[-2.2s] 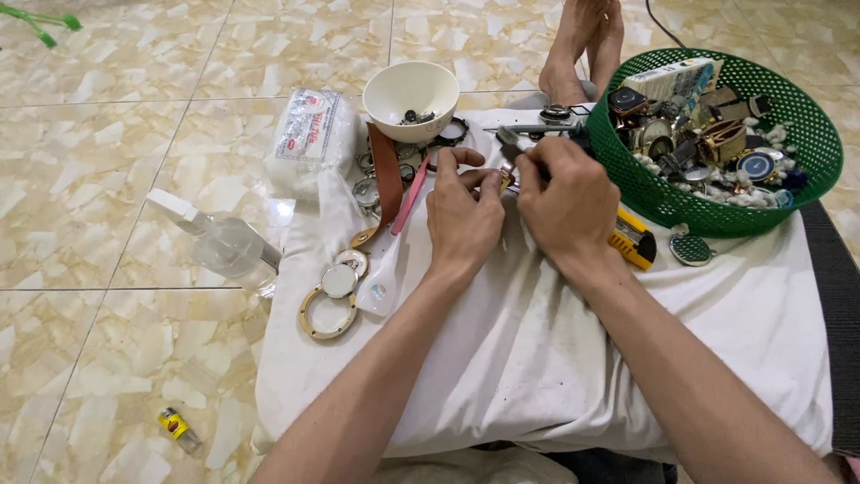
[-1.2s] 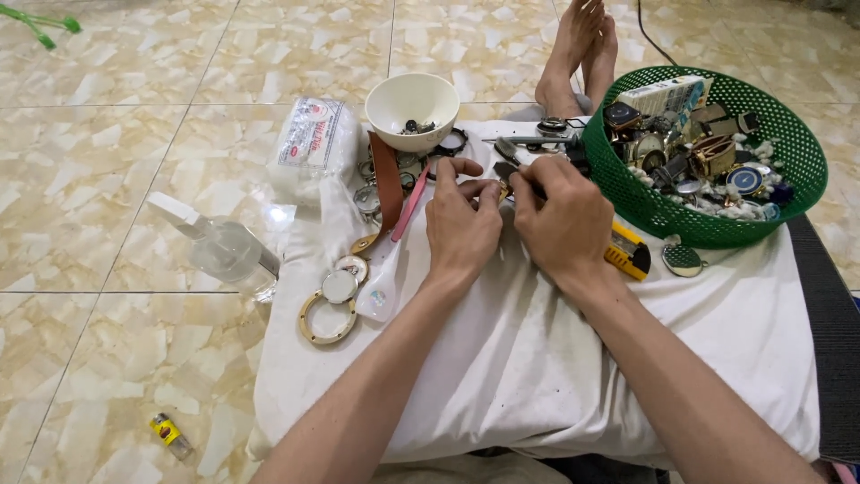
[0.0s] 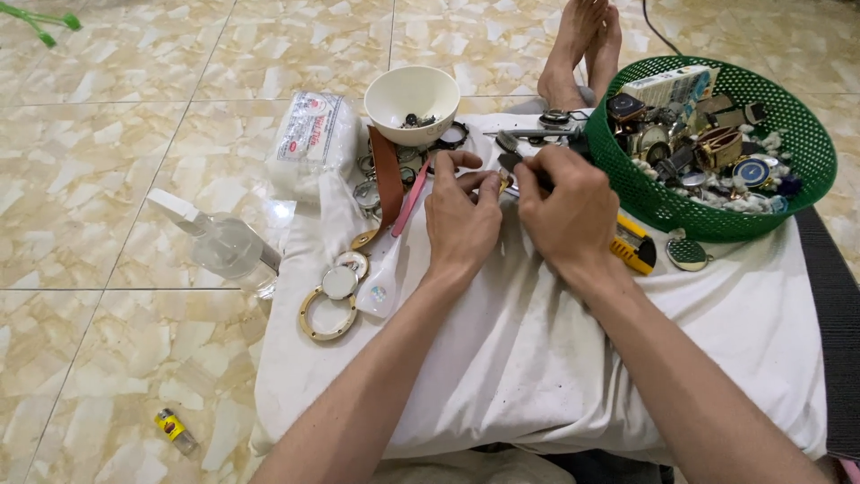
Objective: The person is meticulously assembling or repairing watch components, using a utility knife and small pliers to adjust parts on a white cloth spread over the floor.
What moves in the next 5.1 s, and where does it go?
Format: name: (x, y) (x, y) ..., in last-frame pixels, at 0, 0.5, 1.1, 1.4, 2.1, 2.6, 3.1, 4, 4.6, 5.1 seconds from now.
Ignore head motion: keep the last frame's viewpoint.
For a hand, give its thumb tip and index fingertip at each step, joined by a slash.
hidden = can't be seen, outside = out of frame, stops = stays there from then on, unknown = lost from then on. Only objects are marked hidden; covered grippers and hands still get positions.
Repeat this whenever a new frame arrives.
gold metal wristwatch: (503, 183) (500, 185) (501, 183) (502, 179) (503, 180) (505, 178) (500, 182) (493, 160) (472, 153) (488, 163)
small metal tweezers: (512, 192) (512, 192) (512, 192) (512, 192) (512, 192) (512, 192) (516, 191) (523, 189) (535, 164) (529, 167)
left hand: (490, 181)/(478, 162) (489, 182)/(477, 163) (491, 182)/(480, 165) (489, 180)/(479, 161) (489, 180)/(481, 162) (489, 181)/(479, 163) (489, 180)/(476, 163) (479, 170)/(467, 157) (462, 166)/(453, 156) (476, 171)/(464, 161)
right hand: (519, 168)/(530, 170) (518, 173)/(525, 175) (519, 172)/(529, 173) (521, 169)/(530, 172) (521, 168)/(526, 170) (528, 162)/(532, 165) (516, 171)/(524, 174) (520, 184)/(534, 180) (533, 166)/(533, 162) (539, 164)/(530, 168)

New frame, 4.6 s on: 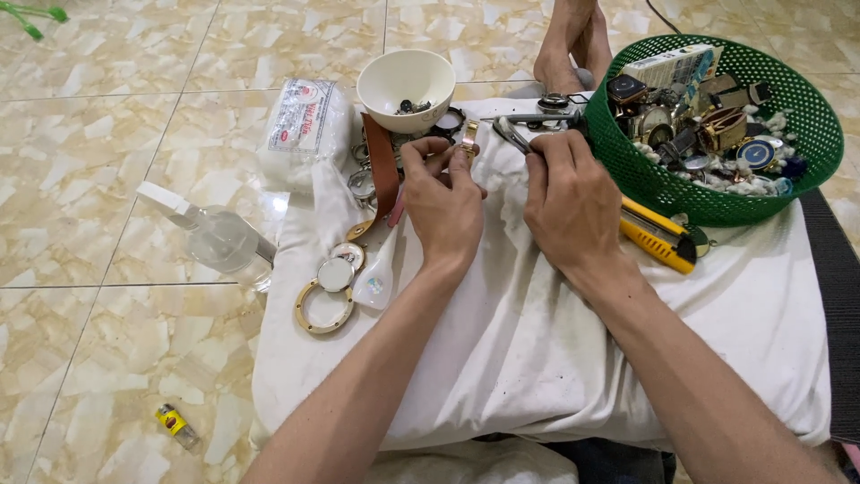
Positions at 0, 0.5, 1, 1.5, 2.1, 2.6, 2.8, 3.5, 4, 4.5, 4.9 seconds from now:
gold metal wristwatch: (468, 142) (484, 152) (484, 154) stops
small metal tweezers: (532, 152) (526, 156) (509, 163) (515, 164) (514, 165) (517, 164) (518, 166) (517, 169) (519, 168) (516, 170) (519, 159)
left hand: (457, 156)/(448, 146) (472, 161)/(459, 151) (469, 164)/(457, 149) (474, 164)/(488, 147) (472, 163)/(487, 141) (470, 166)/(461, 146) (470, 167)/(457, 150) (472, 167)/(458, 155) stops
right hand: (531, 154)/(531, 151) (536, 152)/(527, 157) (518, 167)/(514, 169) (520, 169)/(522, 173) (516, 170)/(523, 169) (524, 169)/(525, 172) (520, 171)/(523, 174) (516, 174)/(519, 177) (520, 171)/(521, 175) (514, 173)/(517, 177) (523, 165)/(525, 171)

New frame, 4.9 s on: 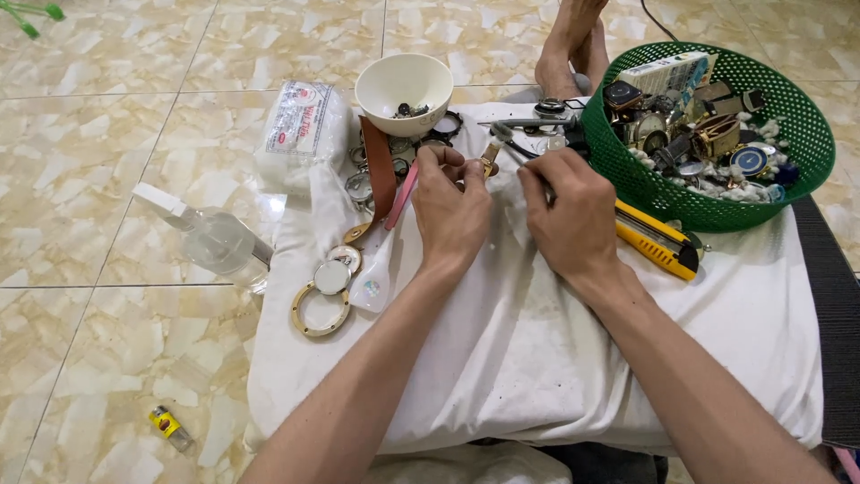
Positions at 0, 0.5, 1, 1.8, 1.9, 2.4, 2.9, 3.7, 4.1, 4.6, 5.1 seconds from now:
gold metal wristwatch: (488, 161) (488, 159) (485, 158) (480, 149) (481, 153) (478, 157) (501, 156) (528, 155) (502, 139) (497, 141) (503, 150)
yellow utility knife: (636, 231) (636, 231) (636, 231) (636, 231) (636, 231) (636, 231) (636, 231) (636, 231) (636, 231) (636, 231) (644, 199)
small metal tweezers: (519, 161) (523, 154) (517, 158) (529, 191) (532, 193) (531, 191) (556, 170) (563, 172) (538, 188) (526, 180) (533, 191)
left hand: (469, 166)/(458, 159) (469, 167)/(458, 160) (473, 165)/(459, 153) (485, 199)/(460, 118) (479, 184)/(459, 118) (479, 157)/(464, 124) (517, 158)/(493, 135) (525, 166)/(530, 164) (505, 149)/(515, 143) (496, 153)/(506, 146) (503, 162)/(515, 161)
right hand: (523, 167)/(525, 173) (528, 162)/(531, 171) (522, 168)/(526, 174) (503, 181)/(509, 187) (494, 188)/(506, 185) (491, 198)/(502, 180) (536, 164)/(533, 144) (545, 156)/(543, 148) (510, 182)/(527, 169) (540, 181)/(542, 170) (548, 158)/(541, 151)

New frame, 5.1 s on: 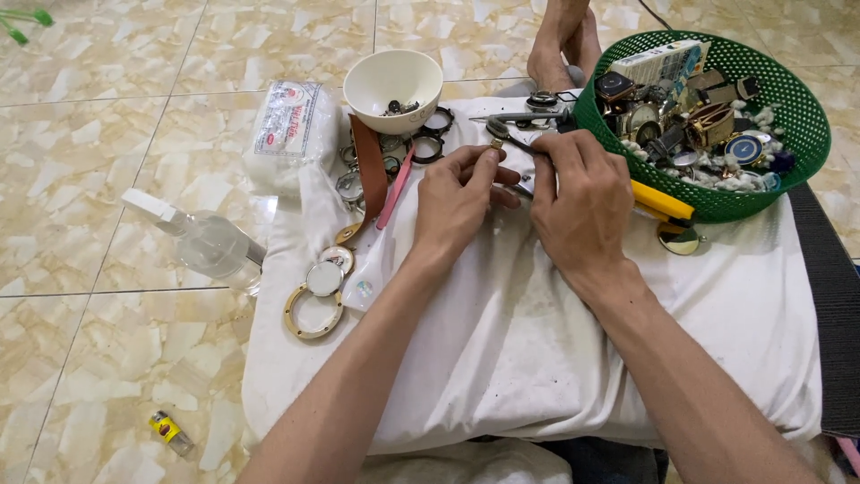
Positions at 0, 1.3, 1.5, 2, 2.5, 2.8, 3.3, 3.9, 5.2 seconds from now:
gold metal wristwatch: (496, 148) (491, 141) (484, 156) (482, 172) (488, 156) (497, 160) (492, 158) (497, 154) (499, 160)
yellow utility knife: (637, 194) (623, 208) (622, 208) (590, 193) (588, 183) (595, 193) (592, 193) (592, 191) (567, 174)
left hand: (495, 159)/(508, 158) (494, 151)/(498, 143) (476, 146)/(492, 138) (470, 152)/(491, 142) (488, 153)/(501, 151) (503, 168)/(510, 168) (500, 157)/(499, 162) (497, 162)/(505, 153) (503, 164)/(506, 159)
right hand: (541, 154)/(534, 148) (513, 170)/(521, 151) (514, 170)/(521, 151) (520, 171)/(516, 127) (524, 157)/(529, 149) (532, 154)/(546, 166) (538, 163)/(544, 163) (528, 171)/(544, 166) (525, 171)/(534, 153)

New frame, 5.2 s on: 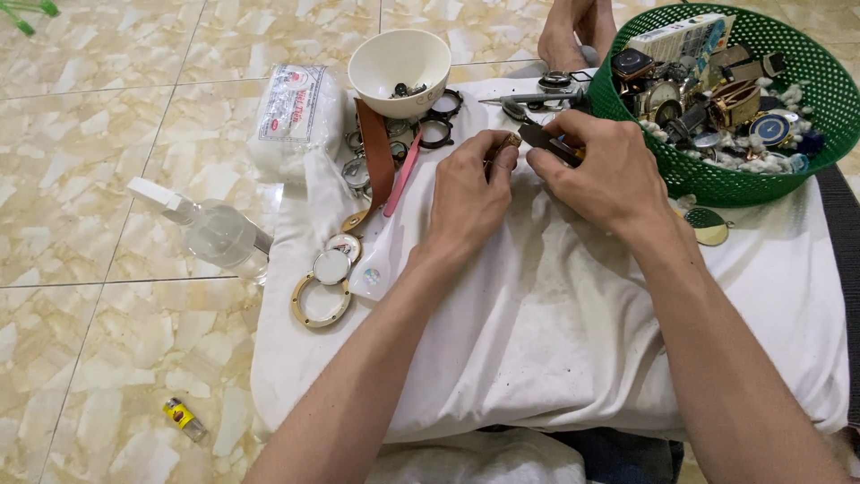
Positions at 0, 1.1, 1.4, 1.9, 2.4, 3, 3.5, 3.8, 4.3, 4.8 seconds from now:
gold metal wristwatch: (507, 144) (503, 147) (504, 146) (500, 148) (495, 151) (491, 158) (502, 142) (502, 136) (496, 148) (500, 150)
yellow utility knife: (578, 157) (574, 154) (563, 148) (604, 181) (607, 184) (601, 182) (541, 136) (614, 167) (624, 190) (617, 186)
left hand: (510, 147)/(514, 142) (505, 158)/(511, 142) (503, 155)/(509, 139) (505, 155)/(510, 142) (503, 154)/(508, 140) (497, 171)/(494, 139) (508, 166)/(503, 146) (508, 155)/(506, 144) (511, 153)/(509, 153) (514, 155)/(508, 153)
right hand: (534, 155)/(544, 136) (539, 147)/(543, 141) (533, 152)/(537, 138) (534, 148)/(533, 140) (532, 146)/(529, 144) (523, 144)/(533, 148) (530, 141)/(531, 138) (534, 134)/(545, 132) (527, 150)/(543, 148) (525, 160)/(546, 151)

